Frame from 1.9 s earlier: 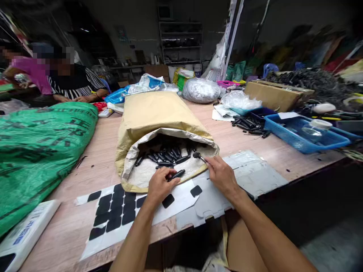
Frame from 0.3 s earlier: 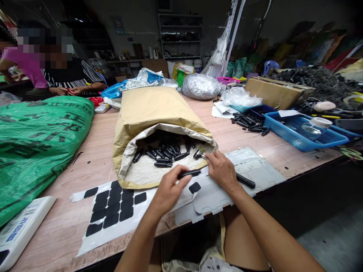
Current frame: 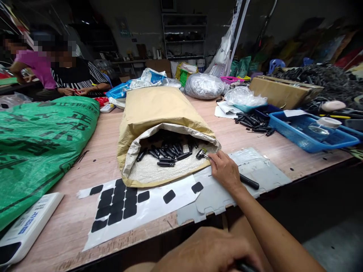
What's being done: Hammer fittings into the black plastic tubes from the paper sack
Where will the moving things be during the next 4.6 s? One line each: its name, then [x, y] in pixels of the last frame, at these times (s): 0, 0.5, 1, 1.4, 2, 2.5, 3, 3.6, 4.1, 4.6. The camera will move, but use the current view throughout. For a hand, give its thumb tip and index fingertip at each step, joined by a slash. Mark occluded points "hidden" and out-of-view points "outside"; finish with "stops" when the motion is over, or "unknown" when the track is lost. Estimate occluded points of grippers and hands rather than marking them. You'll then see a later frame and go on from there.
small hammer with black handle: [228, 171] [229, 170] [229, 171] [228, 170] [228, 170] [207, 188] [213, 182] [225, 170] stops
black plastic tube: [166, 164] [166, 164] [166, 164] [166, 163] [181, 172] [178, 172] [180, 172] [180, 169] [208, 211] hidden
right hand: [212, 160]/[208, 156] [212, 160]/[209, 156] [213, 160]/[209, 156] [212, 160]/[209, 156] [213, 160]/[208, 156] [193, 177]/[184, 169] [200, 171]/[192, 164] [211, 161]/[207, 156] stops

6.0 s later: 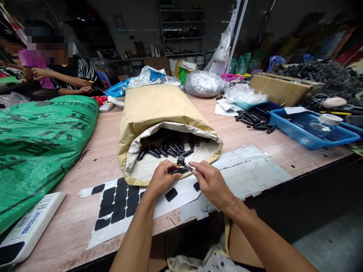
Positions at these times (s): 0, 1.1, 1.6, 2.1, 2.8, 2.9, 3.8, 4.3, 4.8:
small hammer with black handle: [211, 183] [229, 169] [228, 170] [229, 170] [228, 170] [229, 170] [229, 170] [229, 171] [210, 187]
black plastic tube: [179, 171] [180, 171] [186, 177] hidden hidden hidden hidden hidden hidden
left hand: [180, 174]/[180, 170] [179, 175]/[180, 170] [185, 180]/[187, 178] [205, 253]/[204, 232] [156, 145]/[154, 149] [161, 147]/[159, 150] [180, 167]/[183, 161] [183, 172]/[182, 167] [183, 172]/[180, 172]
right hand: [196, 169]/[189, 163] [213, 159]/[208, 156] [211, 160]/[208, 157] [212, 160]/[209, 157] [212, 160]/[209, 157] [212, 160]/[209, 157] [212, 160]/[209, 157] [213, 160]/[209, 156] [198, 174]/[188, 165]

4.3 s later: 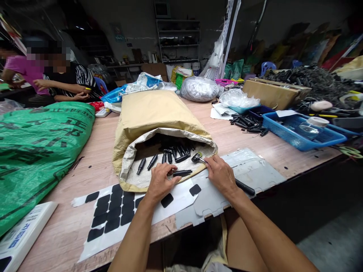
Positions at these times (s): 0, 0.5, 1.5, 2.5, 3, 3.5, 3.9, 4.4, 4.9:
small hammer with black handle: [224, 175] [205, 191] [226, 172] [227, 172] [227, 172] [226, 172] [226, 171] [226, 170] [219, 167]
left hand: [179, 176]/[178, 171] [179, 177]/[177, 177] [177, 178]/[176, 175] [206, 259]/[203, 254] [156, 144]/[149, 144] unknown
right hand: [208, 164]/[204, 160] [193, 179]/[183, 170] [211, 162]/[208, 158] [210, 162]/[208, 158] [211, 162]/[208, 158] [211, 162]/[208, 158] [210, 162]/[207, 158] [214, 107]/[214, 100] [213, 167]/[212, 161]

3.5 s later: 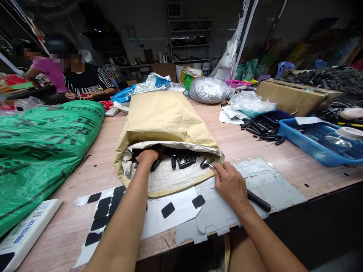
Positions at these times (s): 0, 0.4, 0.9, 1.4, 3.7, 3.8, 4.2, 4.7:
tan paper sack: [166, 136] [166, 136] [166, 136] [166, 136] [159, 139] [155, 137] [151, 140] [150, 135]
right hand: [217, 171]/[214, 166] [217, 172]/[213, 166] [224, 112]/[224, 105] [220, 177]/[219, 170] [160, 92]/[163, 97] [159, 89]/[163, 95] [169, 83]/[171, 87] [163, 67]/[171, 81]

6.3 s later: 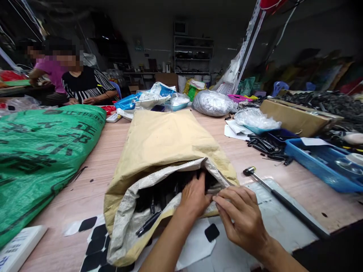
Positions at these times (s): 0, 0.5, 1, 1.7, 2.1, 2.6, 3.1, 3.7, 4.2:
tan paper sack: [167, 170] [171, 175] [170, 159] [167, 144] [169, 150] [168, 155] stops
black plastic tube: hidden hidden hidden [175, 182] [175, 182] [181, 214] [183, 218] [189, 221] [193, 229]
white sheet with black square pads: [142, 249] [142, 249] [142, 249] [142, 249] [142, 249] [136, 264] [139, 258] [140, 253] [140, 253]
left hand: [209, 195]/[206, 174] [184, 221]/[182, 199] [171, 195]/[155, 178] [163, 172]/[151, 158] [163, 192]/[159, 173] [174, 235]/[181, 231] [166, 249]/[170, 227] [193, 239]/[194, 224] [196, 242]/[195, 230]
right hand: [223, 207]/[212, 200] [211, 220]/[206, 194] [195, 197]/[193, 175] [183, 174]/[184, 157] [189, 187]/[189, 166] [194, 216]/[188, 213] [196, 220]/[191, 216] [250, 188]/[247, 177] [262, 184]/[261, 178]

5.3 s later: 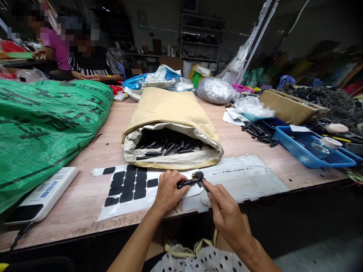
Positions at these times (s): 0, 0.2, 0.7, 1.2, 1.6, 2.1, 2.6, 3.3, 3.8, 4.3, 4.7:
small hammer with black handle: [222, 206] [221, 211] [240, 189] [239, 188] [240, 188] [240, 189] [238, 190] [239, 189] [229, 199] [221, 206] [233, 199]
black plastic tube: [187, 182] [185, 183] [186, 180] [212, 228] hidden hidden hidden hidden hidden hidden hidden
black plastic tube: [153, 154] [153, 154] [153, 154] [153, 154] [153, 154] [155, 153] [152, 158] [191, 179] [192, 180] [189, 180] [193, 180]
left hand: [187, 185]/[188, 183] [187, 185]/[188, 184] [188, 181]/[189, 182] [209, 222]/[213, 226] [188, 229]/[187, 221] [156, 149]/[159, 148] [153, 161]/[152, 159] [192, 182]/[193, 179] [190, 184]/[191, 180] stops
right hand: [211, 197]/[201, 181] [212, 197]/[201, 182] [228, 177]/[221, 169] [227, 177]/[222, 169] [227, 177]/[222, 170] [228, 177]/[222, 169] [228, 177]/[222, 170] [228, 177]/[222, 170] [219, 182]/[212, 172] [212, 192]/[201, 179] [222, 183]/[215, 172]

